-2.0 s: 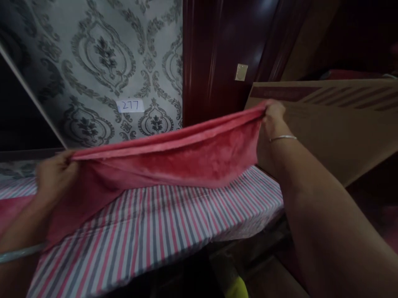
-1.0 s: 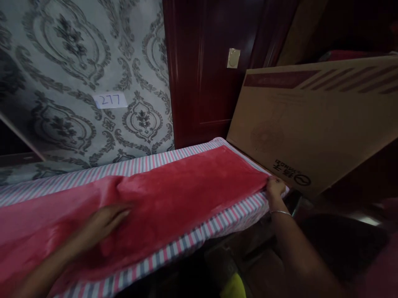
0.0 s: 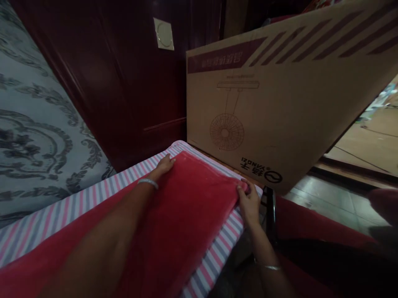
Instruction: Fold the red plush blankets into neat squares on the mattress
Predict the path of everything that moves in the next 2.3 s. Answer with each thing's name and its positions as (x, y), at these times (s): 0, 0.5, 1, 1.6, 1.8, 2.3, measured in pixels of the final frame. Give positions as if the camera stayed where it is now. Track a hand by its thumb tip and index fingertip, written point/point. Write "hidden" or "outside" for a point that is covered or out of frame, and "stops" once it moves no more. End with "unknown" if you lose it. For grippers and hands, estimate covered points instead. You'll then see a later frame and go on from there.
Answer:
red plush blanket: (137, 236) (158, 220) (161, 227) (119, 255) (122, 258) (107, 270)
left hand: (174, 159)/(170, 155) (176, 137)/(176, 136) (180, 152)/(177, 151) (142, 180)/(137, 182) (136, 173)/(133, 174) (125, 188)/(118, 193)
right hand: (239, 185)/(240, 181) (249, 170)/(249, 164) (240, 176)/(240, 172) (242, 177)/(240, 172) stops

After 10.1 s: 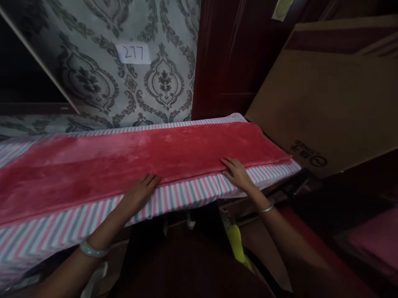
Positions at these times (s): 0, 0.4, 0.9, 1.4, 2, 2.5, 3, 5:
red plush blanket: (143, 157) (145, 155) (147, 155) (166, 147) (190, 135) (194, 134) (189, 139) (171, 160)
left hand: (151, 188)/(159, 180) (149, 179)/(155, 174) (154, 180)/(157, 181) (211, 156)/(216, 149) (222, 162)/(229, 154) (221, 164)/(230, 154) (221, 165)/(230, 154) (153, 187)/(158, 177)
right hand: (223, 172)/(220, 161) (226, 167)/(217, 161) (226, 170)/(216, 163) (235, 166)/(236, 156) (257, 126)/(260, 124) (256, 121)/(256, 116) (249, 123)/(250, 124) unknown

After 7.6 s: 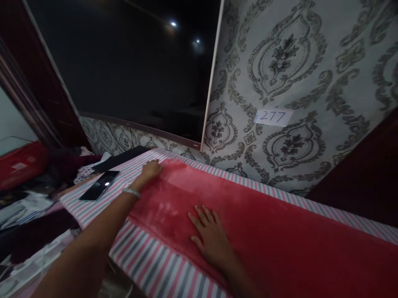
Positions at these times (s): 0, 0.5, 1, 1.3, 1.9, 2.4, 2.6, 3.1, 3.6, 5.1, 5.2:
red plush blanket: (255, 228) (252, 227) (250, 226) (248, 228) (246, 226) (246, 223) (244, 221) (244, 223) (242, 232) (249, 232) (249, 232)
right hand: (192, 237)/(188, 214) (191, 236)/(188, 213) (192, 236)/(188, 213) (191, 236)/(188, 213) (193, 237)/(188, 214) (195, 236)/(189, 215) (196, 235)/(189, 215) (198, 234)/(191, 216) (188, 251)/(183, 252) (219, 219)/(217, 204) (219, 219)/(217, 204)

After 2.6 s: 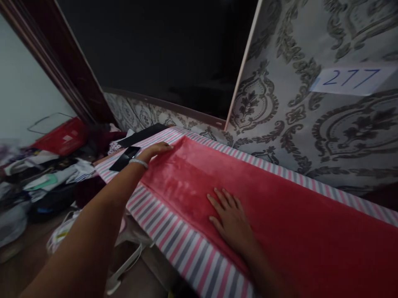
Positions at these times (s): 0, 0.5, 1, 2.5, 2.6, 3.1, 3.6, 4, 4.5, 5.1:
red plush blanket: (271, 211) (272, 213) (270, 223) (279, 225) stops
left hand: (173, 147)/(171, 151) (159, 157)/(157, 156) (148, 167)/(148, 164) (193, 156)/(193, 147) (194, 151)/(194, 143) (191, 146)/(190, 139) (192, 146)/(192, 139) (192, 147)/(192, 140) (192, 146)/(192, 139) (269, 182)/(267, 168)
right hand: (212, 214)/(207, 195) (215, 214)/(209, 196) (205, 229)/(199, 228) (238, 203)/(237, 188) (238, 203)/(237, 188) (239, 203)/(238, 187) (234, 172)/(239, 159) (194, 155)/(200, 149) (238, 176)/(244, 167) (333, 218)/(335, 209)

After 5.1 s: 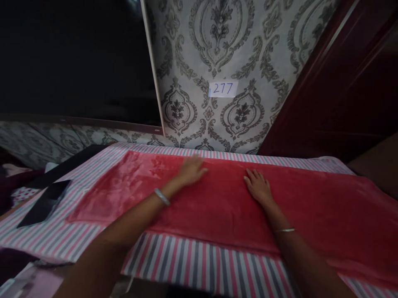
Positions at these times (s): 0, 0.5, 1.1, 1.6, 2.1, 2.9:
left hand: (205, 169)/(203, 158) (210, 179)/(206, 169) (133, 163)/(126, 159) (212, 172)/(209, 162) (143, 162)/(142, 156) (209, 207)/(208, 189)

